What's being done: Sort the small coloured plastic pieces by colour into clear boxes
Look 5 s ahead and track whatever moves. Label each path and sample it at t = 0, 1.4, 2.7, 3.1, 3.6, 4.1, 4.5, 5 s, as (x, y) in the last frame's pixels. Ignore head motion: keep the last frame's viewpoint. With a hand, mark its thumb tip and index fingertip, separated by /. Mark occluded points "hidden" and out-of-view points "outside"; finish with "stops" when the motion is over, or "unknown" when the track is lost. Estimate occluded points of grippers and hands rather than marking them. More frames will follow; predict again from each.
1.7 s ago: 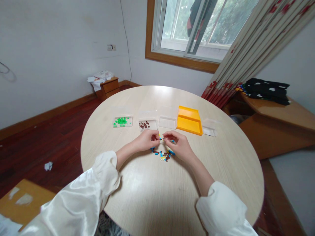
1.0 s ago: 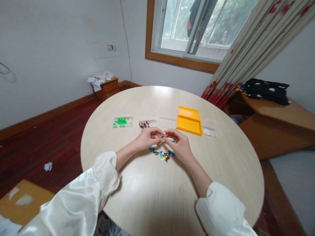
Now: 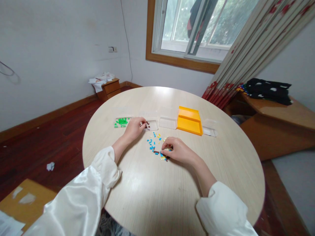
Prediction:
small brown plastic pieces: (161, 152) (161, 147) (161, 141) (160, 137) (150, 125) (148, 125) hidden hidden
left hand: (144, 124)/(146, 125) (154, 148)/(155, 151) (154, 140)/(160, 139) (157, 139)/(162, 137) (151, 127)/(154, 126) (147, 123)/(148, 116) (161, 137)/(162, 137) (159, 135)/(161, 136)
right hand: (162, 151)/(163, 152) (161, 147)/(161, 148) (164, 143)/(160, 144) (163, 139)/(161, 140) (164, 137)/(163, 140) (165, 135)/(164, 139) (165, 138)/(164, 136) (165, 139)/(162, 138)

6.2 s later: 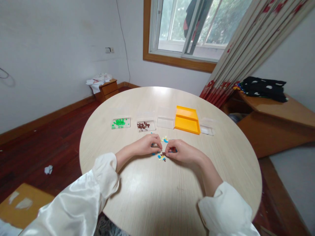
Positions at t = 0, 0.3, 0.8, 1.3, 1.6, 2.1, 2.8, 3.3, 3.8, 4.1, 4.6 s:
small brown plastic pieces: (166, 154) (166, 147) (168, 143) (167, 147) (166, 153) hidden hidden hidden (169, 142) (169, 141) (170, 137)
right hand: (168, 154)/(166, 157) (169, 148)/(167, 150) (170, 144)/(165, 144) (171, 143)/(167, 150) (169, 153)/(165, 154) (173, 154)/(167, 154) (174, 155)/(171, 158) (169, 153)/(165, 155) (167, 143)/(169, 145) (166, 142)/(169, 143) (168, 136)/(171, 139)

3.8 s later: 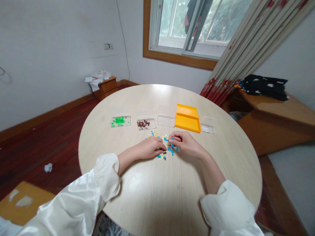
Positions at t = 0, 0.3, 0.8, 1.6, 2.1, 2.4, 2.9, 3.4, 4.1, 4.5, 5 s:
small brown plastic pieces: (164, 151) (163, 150) (162, 150) (157, 135) (143, 122) hidden hidden hidden hidden hidden hidden
small brown plastic pieces: (170, 140) (170, 139) (171, 135) (171, 135) (170, 134) (167, 133) (162, 134) (145, 122) hidden hidden hidden
small brown plastic piece: hidden hidden hidden hidden hidden hidden hidden hidden (161, 136) (159, 132) (142, 123)
left hand: (164, 152)/(165, 154) (164, 152)/(164, 154) (162, 151)/(163, 153) (157, 137)/(159, 137) (143, 122)/(145, 118) (155, 129)/(155, 128) (163, 135)/(162, 136) (145, 123)/(147, 120) (164, 140)/(164, 137) (157, 133)/(158, 134) (143, 123)/(140, 126)
right hand: (168, 141)/(169, 143) (167, 140)/(169, 142) (169, 134)/(172, 137) (168, 134)/(171, 137) (167, 133)/(170, 136) (165, 133)/(167, 136) (162, 133)/(162, 136) (169, 137)/(164, 129) (162, 132)/(161, 127) (162, 134)/(160, 129) (171, 153)/(163, 155)

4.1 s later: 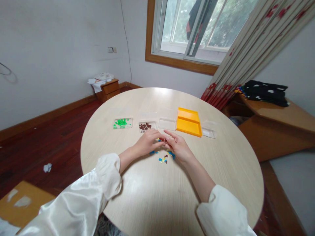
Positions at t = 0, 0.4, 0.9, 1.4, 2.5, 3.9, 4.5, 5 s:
small brown plastic piece: (163, 139) (161, 135) (144, 125) hidden hidden hidden hidden hidden
small brown plastic pieces: (166, 156) (166, 156) (166, 156) (166, 157) (168, 146) (163, 141) (163, 141) (150, 126)
left hand: (165, 143)/(166, 140) (159, 136)/(160, 137) (145, 125)/(142, 128) (146, 126)/(145, 129) (164, 156)/(165, 158) (165, 139)/(162, 143) (164, 140)/(162, 144) (149, 127)/(150, 128)
right hand: (164, 135)/(163, 130) (164, 138)/(162, 132) (172, 157)/(164, 158) (167, 157)/(164, 159) (171, 146)/(167, 147) (167, 142)/(166, 143) (167, 143)/(165, 144) (174, 136)/(172, 134)

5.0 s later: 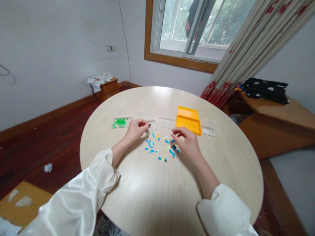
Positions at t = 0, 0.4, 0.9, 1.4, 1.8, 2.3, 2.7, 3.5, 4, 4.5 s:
small brown plastic pieces: (174, 147) (174, 147) (173, 145) (175, 141) (173, 145) (172, 140) (164, 139) (162, 138) (145, 124) (145, 125)
left hand: (148, 125)/(149, 127) (146, 124)/(147, 123) (154, 133)/(156, 132) (155, 134)/(157, 134) (155, 134)/(157, 134) (158, 135)/(159, 136) (167, 140)/(164, 140) (165, 139)/(162, 141) (144, 124)/(145, 126) (144, 126)/(146, 126)
right hand: (173, 135)/(171, 133) (178, 142)/(173, 144) (175, 145)/(172, 148) (176, 140)/(173, 141) (177, 147)/(172, 148) (174, 141)/(172, 141) (164, 140)/(162, 142) (164, 140)/(160, 136) (174, 146)/(170, 149) (174, 146)/(169, 149)

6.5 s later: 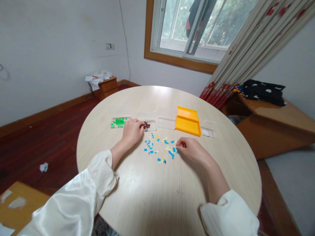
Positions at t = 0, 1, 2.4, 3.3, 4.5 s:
left hand: (142, 126)/(145, 126) (153, 132)/(155, 131) (143, 125)/(144, 127) (147, 128)/(148, 127) (140, 119)/(143, 119)
right hand: (179, 146)/(178, 149) (175, 143)/(173, 144) (172, 148)/(169, 150) (170, 148)/(167, 150) (166, 164)/(167, 162)

